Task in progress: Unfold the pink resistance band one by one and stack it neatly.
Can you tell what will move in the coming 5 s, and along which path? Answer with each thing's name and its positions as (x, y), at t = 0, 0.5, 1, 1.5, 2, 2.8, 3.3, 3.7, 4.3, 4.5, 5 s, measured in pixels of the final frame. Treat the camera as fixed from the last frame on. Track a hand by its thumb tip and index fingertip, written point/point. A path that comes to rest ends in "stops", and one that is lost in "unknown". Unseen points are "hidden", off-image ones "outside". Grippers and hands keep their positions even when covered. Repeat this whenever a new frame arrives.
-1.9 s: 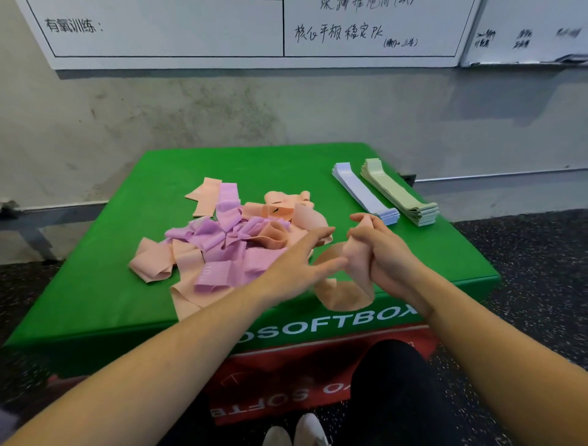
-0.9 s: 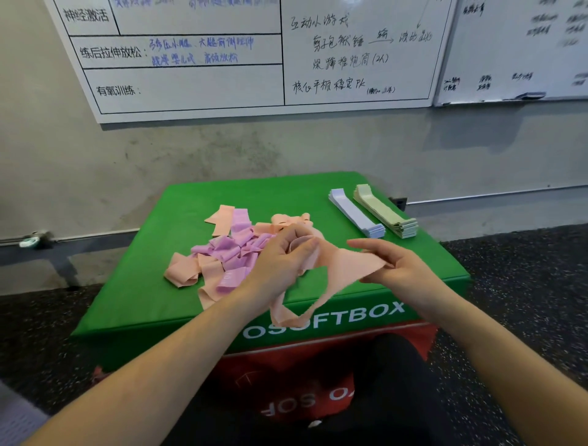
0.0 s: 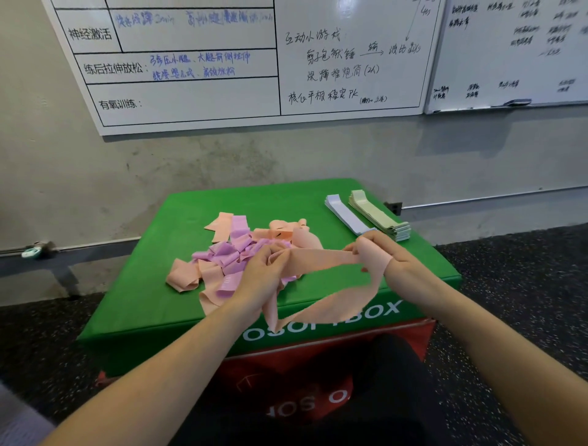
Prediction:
pink resistance band: (333, 271) (361, 292) (346, 280) (328, 290) (331, 274) (344, 251) (346, 237) (347, 245) (349, 268) stops
pink resistance band: (307, 239) (307, 239) (307, 239) (307, 239) (307, 239) (307, 239) (307, 239) (307, 239) (307, 239) (303, 238) (295, 246)
left hand: (290, 252)/(294, 256) (345, 234)/(348, 242) (323, 240)/(329, 245) (312, 236)/(319, 240) (311, 218)/(344, 226) (328, 223)/(336, 220) (333, 221)/(331, 212) (321, 227)/(323, 219) (308, 248)/(305, 234) (295, 264)/(291, 241) (290, 264)/(288, 246)
right hand: (361, 248)/(346, 253) (335, 238)/(335, 228) (365, 252)/(332, 224) (352, 260)/(343, 255) (341, 223)/(338, 224) (349, 289)/(343, 283) (348, 273)/(343, 267) (349, 272)/(349, 273) (321, 254)/(317, 244) (302, 243)/(306, 225) (301, 243)/(302, 248)

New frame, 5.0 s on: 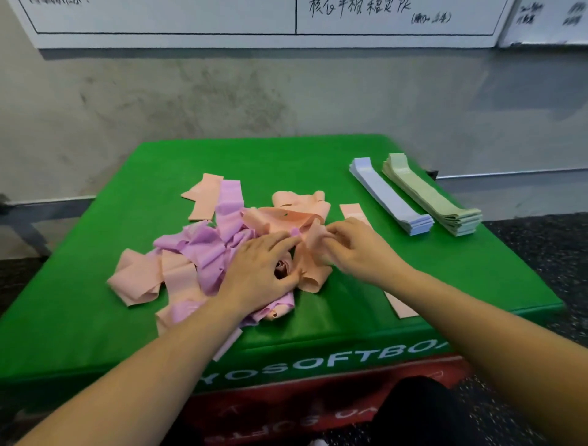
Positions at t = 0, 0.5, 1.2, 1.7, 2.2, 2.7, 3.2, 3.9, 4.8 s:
pink resistance band: (314, 246) (337, 247) (368, 306) (349, 337) (393, 370) (382, 394) (376, 402) (386, 373) (389, 280)
left hand: (302, 268)/(300, 237) (297, 247)/(302, 245) (354, 230)/(344, 244) (381, 267)/(352, 287) (340, 282)/(335, 244) (410, 312)/(376, 295) (391, 277)/(356, 288) (421, 267)/(408, 257) (384, 200)/(390, 202)
right hand: (323, 237)/(325, 247) (347, 210)/(333, 212) (362, 237)/(351, 244) (370, 246)/(363, 263) (404, 320)/(408, 257) (437, 244)/(403, 280) (410, 271)/(397, 279) (424, 236)/(411, 246) (430, 271)/(403, 253)

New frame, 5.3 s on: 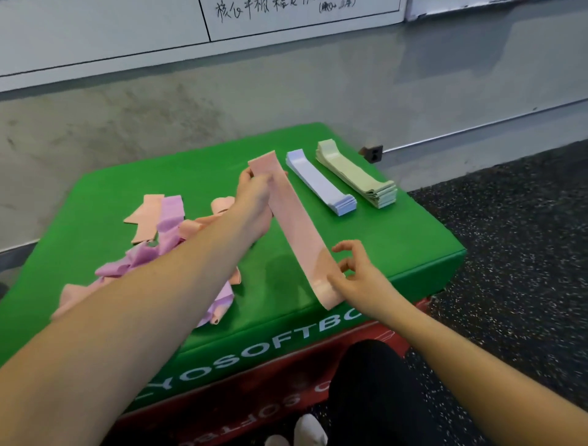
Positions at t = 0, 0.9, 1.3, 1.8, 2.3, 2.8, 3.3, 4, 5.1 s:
pink resistance band: (299, 230) (312, 245) (309, 244) (309, 245) (297, 232) stops
pink resistance band: (196, 227) (196, 227) (196, 227) (196, 227) (196, 227) (196, 227) (211, 228) (224, 251) (295, 260)
left hand: (273, 181)/(267, 170) (283, 198)/(287, 192) (285, 195)/(287, 191) (282, 196)/(283, 191) (285, 208)/(291, 205) (207, 257)/(210, 244) (199, 264)/(207, 264) (203, 271)/(206, 244) (276, 275)/(276, 251)
right hand: (329, 272)/(330, 253) (344, 288)/(338, 286) (333, 285)/(331, 284) (338, 287)/(338, 284) (333, 265)/(331, 266) (255, 251)/(250, 251) (189, 240)/(191, 232) (210, 276)/(234, 269) (298, 246)/(285, 247)

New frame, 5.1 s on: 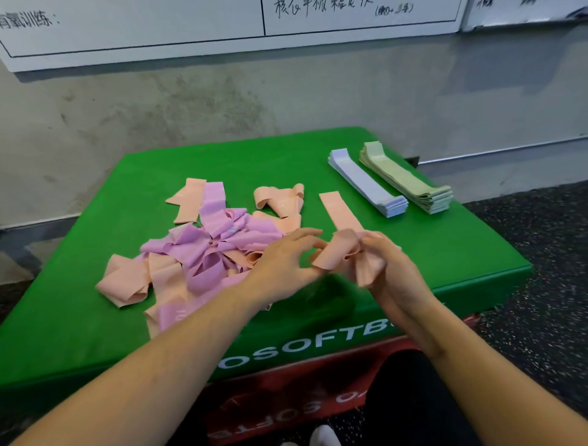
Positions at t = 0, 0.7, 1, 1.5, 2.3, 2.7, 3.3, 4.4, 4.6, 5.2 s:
pink resistance band: (349, 255) (352, 268) (356, 273) (362, 296) (350, 316) (355, 291) (352, 294) (363, 231) (358, 233) (355, 234)
left hand: (331, 268)/(331, 243) (326, 251)/(325, 248) (342, 241)/(336, 244) (330, 251)/(342, 246) (342, 264)/(338, 265) (347, 236)/(337, 243) (353, 224)/(337, 227) (343, 173)/(339, 160) (332, 185)/(327, 170) (328, 188)/(324, 184)
right hand: (361, 239)/(347, 238) (364, 254)/(379, 244) (359, 243)/(348, 240) (370, 241)/(371, 251) (378, 253)/(378, 254) (358, 254)/(356, 241) (363, 234)/(356, 223) (376, 266)/(389, 239) (386, 264)/(383, 259) (387, 276)/(385, 275)

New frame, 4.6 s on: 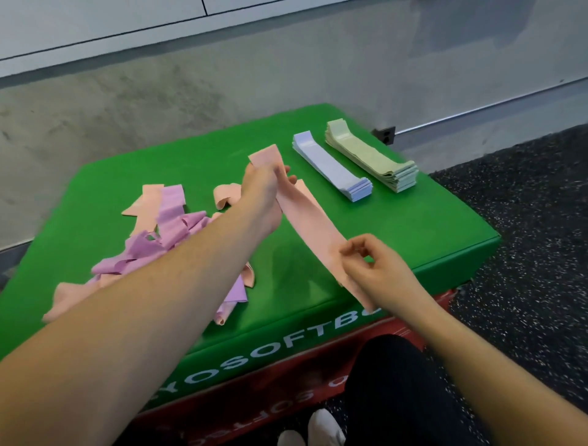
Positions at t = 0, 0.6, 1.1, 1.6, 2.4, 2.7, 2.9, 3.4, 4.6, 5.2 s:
pink resistance band: (312, 227) (317, 225) (320, 220) (324, 232) (313, 221) stops
pink resistance band: (247, 274) (247, 274) (247, 274) (247, 274) (247, 274) (247, 274) (247, 274) (233, 265) (250, 251) (270, 247)
left hand: (282, 178)/(276, 162) (287, 178)/(284, 174) (288, 182)/(289, 168) (291, 185)/(296, 175) (296, 181)/(296, 168) (265, 202)/(270, 201) (217, 227)/(223, 223) (202, 278)/(204, 250) (214, 288)/(207, 251) (201, 277)/(214, 264)
right hand: (344, 257)/(340, 252) (349, 268)/(348, 267) (360, 267)/(358, 267) (359, 279)/(353, 273) (362, 258)/(356, 249) (340, 254)/(331, 246) (304, 258)/(294, 253) (227, 255)/(231, 258) (265, 245)/(261, 254) (270, 233)/(256, 226)

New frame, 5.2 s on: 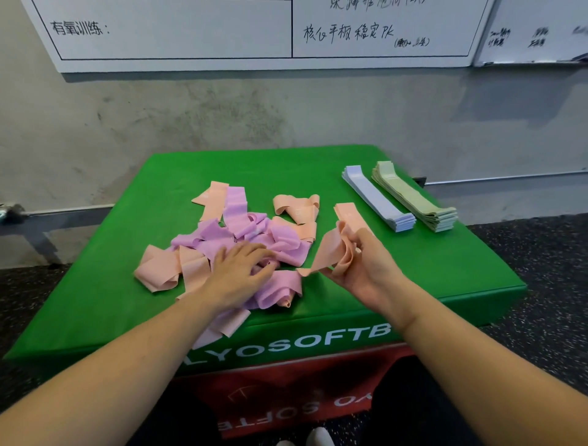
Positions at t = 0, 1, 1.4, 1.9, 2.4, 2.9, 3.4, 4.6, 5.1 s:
pink resistance band: (334, 251) (312, 262) (319, 268) (322, 280) (341, 259) (354, 225) (371, 230) (368, 251) (364, 256)
left hand: (273, 264)/(277, 257) (288, 215)/(296, 232) (294, 253)/(300, 215) (350, 267)/(339, 234) (331, 233)/(332, 237) (340, 185)/(335, 184) (348, 189)/(341, 175) (349, 201)/(349, 197) (342, 206)/(344, 195)
right hand: (343, 239)/(332, 231) (345, 282)/(339, 282) (351, 290)/(341, 274) (332, 267)/(325, 268) (369, 246)/(367, 240) (379, 278)/(382, 278) (403, 256)/(407, 244) (412, 289)/(406, 288) (407, 292)/(399, 284)

